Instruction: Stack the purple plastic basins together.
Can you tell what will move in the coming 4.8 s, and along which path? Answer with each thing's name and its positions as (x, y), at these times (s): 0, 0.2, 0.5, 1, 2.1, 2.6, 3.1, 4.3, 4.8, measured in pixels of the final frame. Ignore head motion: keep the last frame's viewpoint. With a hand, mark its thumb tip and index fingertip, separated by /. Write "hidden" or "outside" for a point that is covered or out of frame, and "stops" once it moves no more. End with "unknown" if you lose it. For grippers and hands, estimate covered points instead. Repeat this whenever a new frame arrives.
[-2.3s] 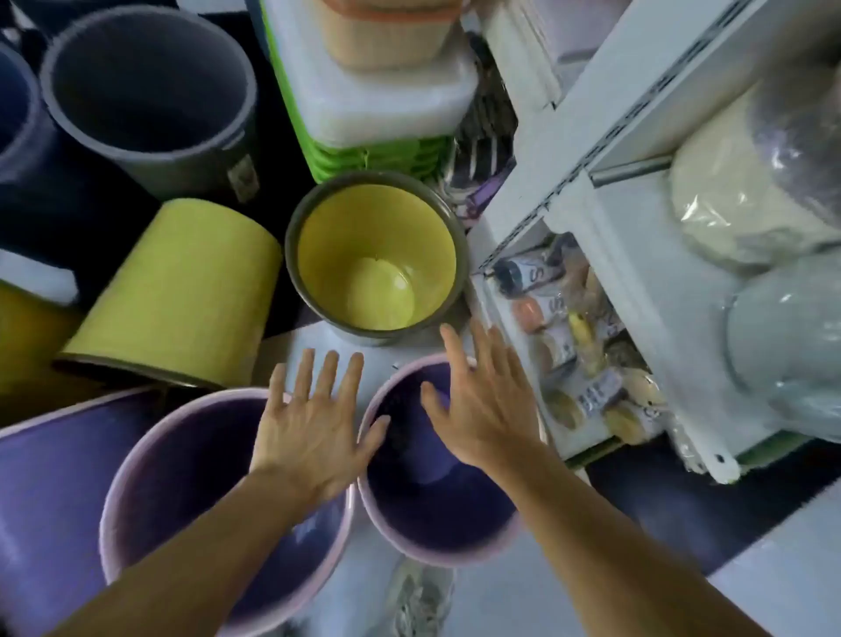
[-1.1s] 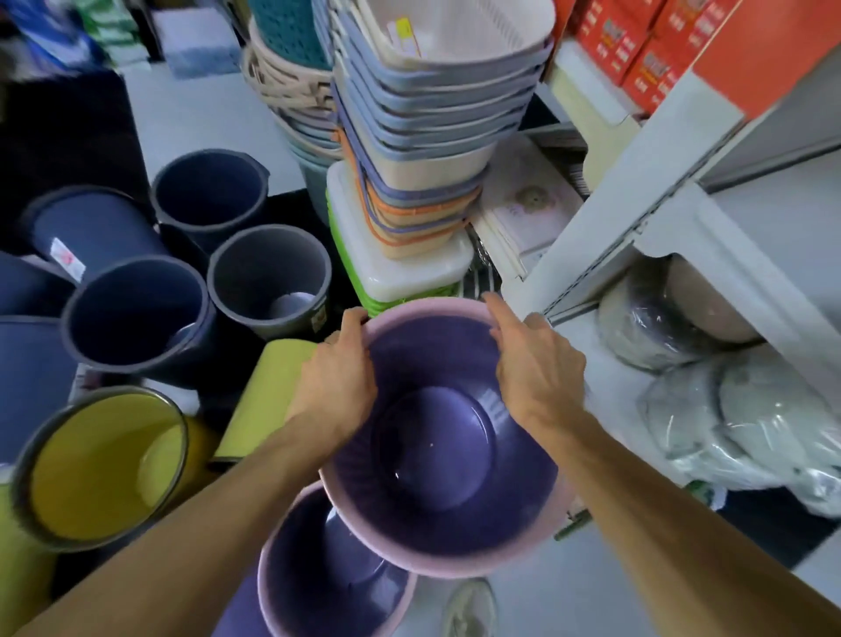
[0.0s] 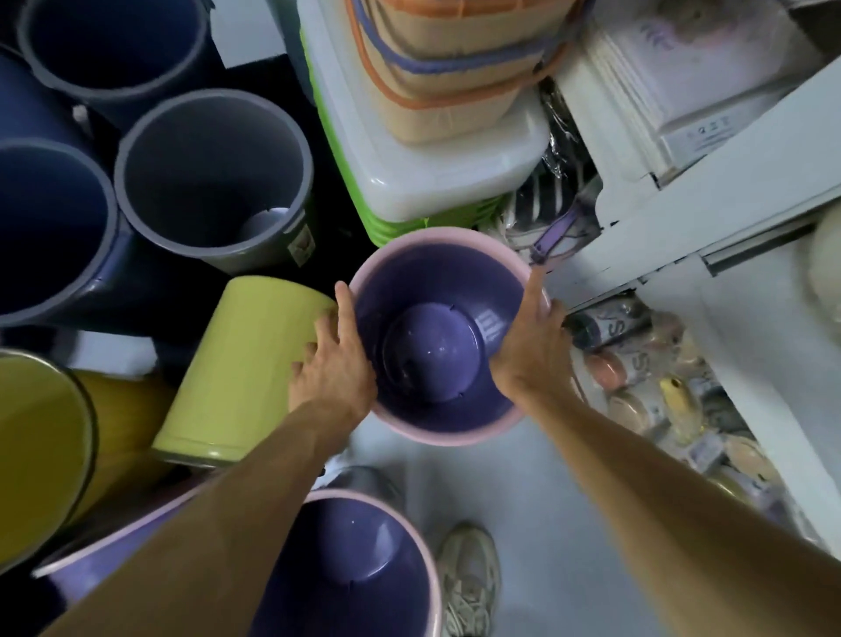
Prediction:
purple basin with pink rim: (443, 336) (444, 343) (445, 319) stops
purple basin with pink rim: (344, 565) (344, 565) (344, 565) (340, 593) (251, 521) (464, 314) (446, 333) stops
purple basin with pink rim: (105, 558) (105, 558) (105, 558) (105, 558) (105, 558) (105, 558) (105, 558) (105, 558) outside
left hand: (366, 360)/(337, 283) (382, 359)/(348, 287) (345, 413)/(309, 337) (252, 589)/(232, 535) outside (304, 339)/(274, 194) (369, 349)/(344, 263) (73, 601)/(22, 570) outside/(0, 588)
right hand: (508, 345)/(544, 265) (498, 357)/(539, 282) (446, 382)/(466, 311) (402, 533)/(413, 493) (501, 477)/(502, 224) (644, 300)/(686, 140) (505, 345)/(552, 272) (160, 559)/(195, 502) (155, 566)/(218, 510)

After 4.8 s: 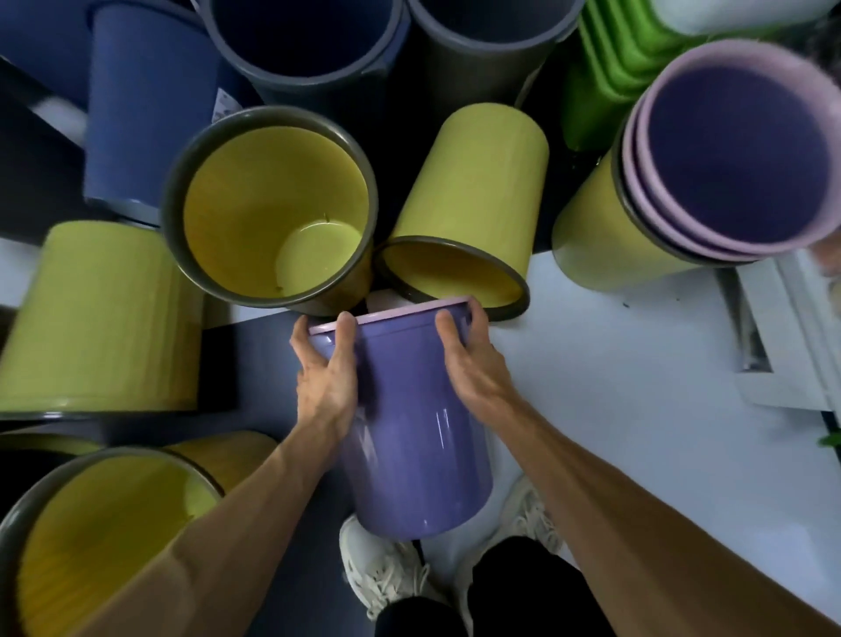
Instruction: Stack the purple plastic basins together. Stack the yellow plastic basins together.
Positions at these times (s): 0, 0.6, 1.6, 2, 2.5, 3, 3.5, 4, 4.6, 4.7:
purple basin with pink rim: (407, 418) hidden outside outside (763, 122) stops
yellow basin with dark rim: (467, 210) (467, 210) (467, 210) (467, 210) (467, 210) (467, 210) (483, 190) (514, 150) outside outside
left hand: (349, 308)/(304, 310) (312, 85)/(328, 151) outside (725, 77)/outside (659, 142)/(637, 55) (465, 240)/(485, 123) (437, 217)/(477, 140) outside outside outside
right hand: (445, 310)/(475, 292) outside outside outside (774, 157)/(816, 103) (564, 226)/(577, 183) (522, 244)/(549, 204) (695, 31)/outside unknown

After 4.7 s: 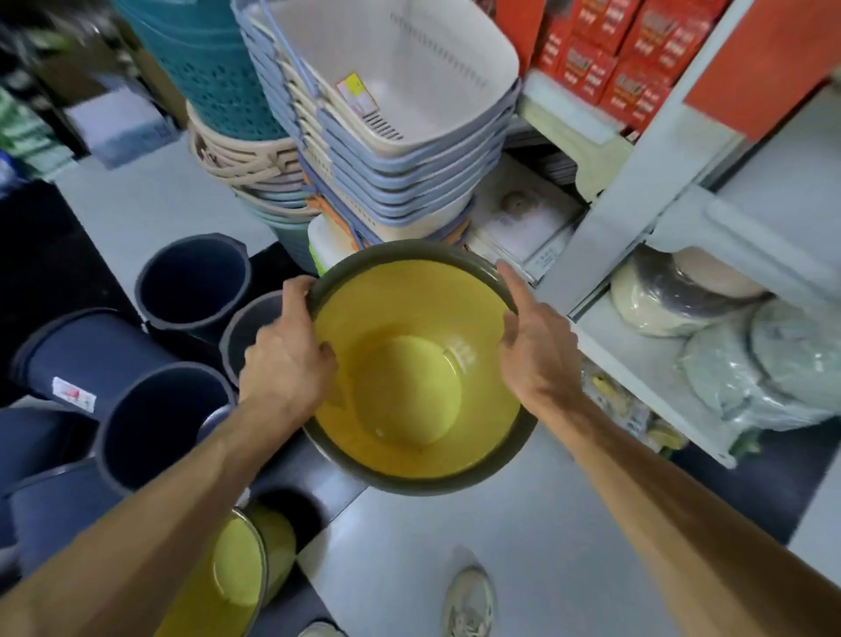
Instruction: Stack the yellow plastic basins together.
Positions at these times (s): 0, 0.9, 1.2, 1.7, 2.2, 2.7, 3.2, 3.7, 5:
yellow basin with dark rim: (415, 368) (453, 390) (455, 394) (464, 384) (464, 384) (464, 384) (464, 384) hidden hidden
yellow basin with dark rim: (230, 571) (230, 571) (230, 571) (230, 571) (230, 571) (195, 586) (215, 529) (367, 408) (463, 389)
left hand: (319, 342)/(316, 279) (401, 402)/(385, 349) (400, 409)/(386, 358) (361, 468)/(326, 432) (181, 598)/(130, 571) outside/(87, 606) (119, 591)/(82, 548) (262, 446)/(212, 378) (414, 426)/(376, 377)
right hand: (504, 319)/(507, 254) (509, 389)/(514, 329) (508, 397)/(515, 343) (423, 431)/(436, 389) (259, 541)/(266, 495) (249, 563)/(246, 508) (284, 508)/(283, 435) (478, 417)/(492, 321) (466, 400)/(473, 351)

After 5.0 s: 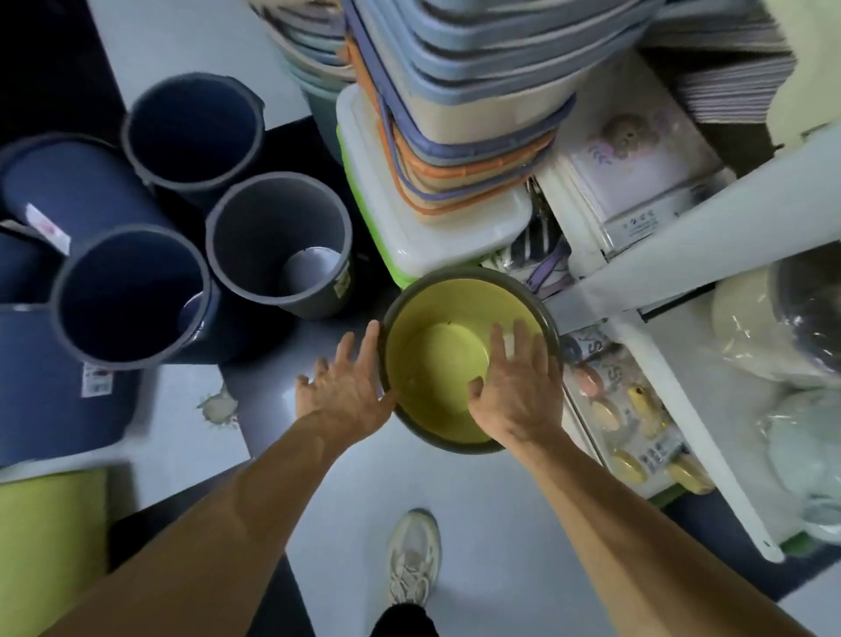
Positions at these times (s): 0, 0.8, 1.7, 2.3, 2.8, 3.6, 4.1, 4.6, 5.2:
yellow basin with dark rim: outside outside outside (156, 603) (231, 464) (492, 346) (469, 354) (482, 355) (482, 355)
left hand: (399, 387)/(370, 316) outside outside outside outside (368, 331)/(377, 204) (384, 333)/(402, 260) (328, 342)/(315, 266) outside
right hand: (472, 378)/(501, 319) (116, 633)/(129, 538) outside outside/(76, 608) (286, 549)/(249, 433) (619, 389)/(704, 280) (538, 378)/(576, 309) (413, 346)/(447, 288) (105, 486)/(131, 408)

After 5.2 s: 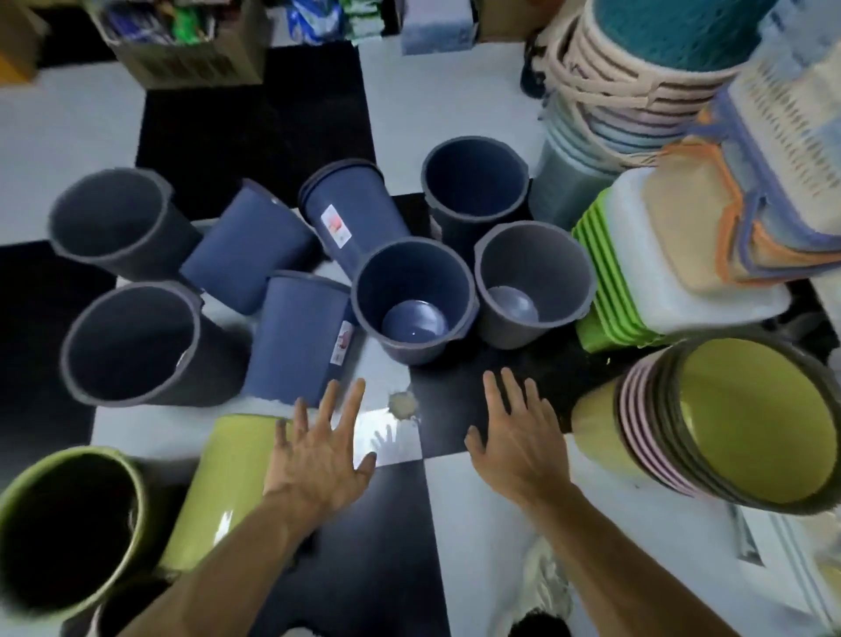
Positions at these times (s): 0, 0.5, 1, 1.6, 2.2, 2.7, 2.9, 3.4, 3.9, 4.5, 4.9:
yellow basin with dark rim: (226, 489) (226, 489) (258, 478) (289, 521) (522, 390) outside outside (780, 405) (742, 418) (755, 406) (755, 406)
left hand: (376, 448)/(357, 374) (216, 580)/(194, 499) (169, 574)/(192, 506) (217, 447)/(212, 443) (419, 402)/(419, 312) (834, 379)/outside outside (730, 373)/(751, 294) (683, 378)/(716, 311) (643, 426)/(611, 356) (396, 549)/(354, 477)
right hand: (474, 433)/(492, 376) (282, 545)/(299, 482) (256, 579)/(275, 510) (330, 470)/(311, 425) (695, 434)/(752, 346) outside outside outside (822, 463)/outside (714, 429)/(729, 377) (494, 484)/(504, 418)

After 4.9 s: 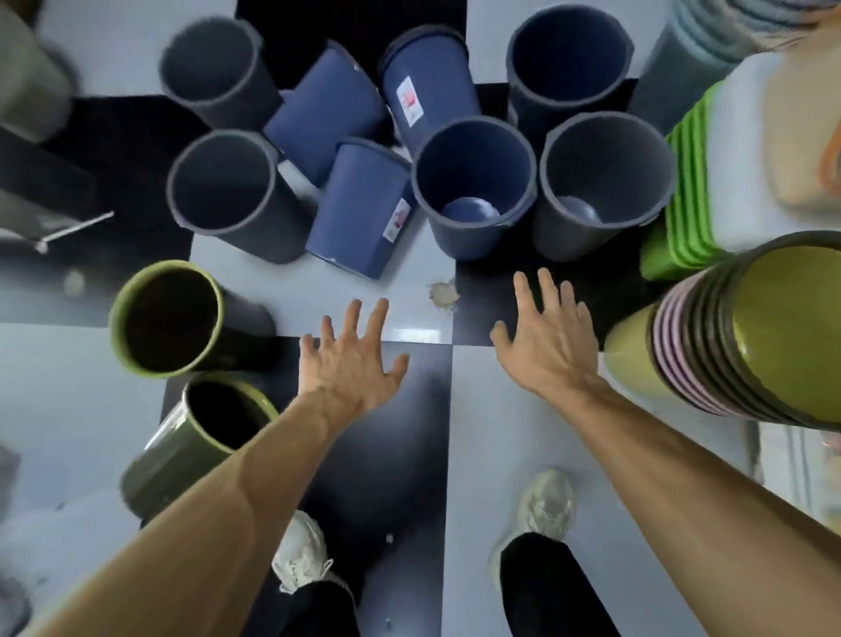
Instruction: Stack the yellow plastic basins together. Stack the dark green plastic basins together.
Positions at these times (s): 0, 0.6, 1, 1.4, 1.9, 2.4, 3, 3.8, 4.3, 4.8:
dark green basin with yellow rim: (195, 444) (195, 444) (195, 444) (200, 448) (306, 389) (591, 248) outside outside outside hidden
left hand: (406, 351)/(382, 291) (193, 404)/(192, 370) (217, 406)/(215, 380) (206, 410)/(204, 374) (262, 372)/(262, 356) (441, 233)/(462, 130) outside (810, 271)/(802, 236) (587, 238)/(592, 173) (272, 248)/(266, 191)
right hand: (502, 323)/(526, 272) (273, 415)/(306, 389) (259, 439)/(284, 428) (263, 446)/(295, 432) (362, 418)/(397, 374) (655, 344)/(817, 261) outside outside (651, 259)/(690, 221) (340, 231)/(372, 188)

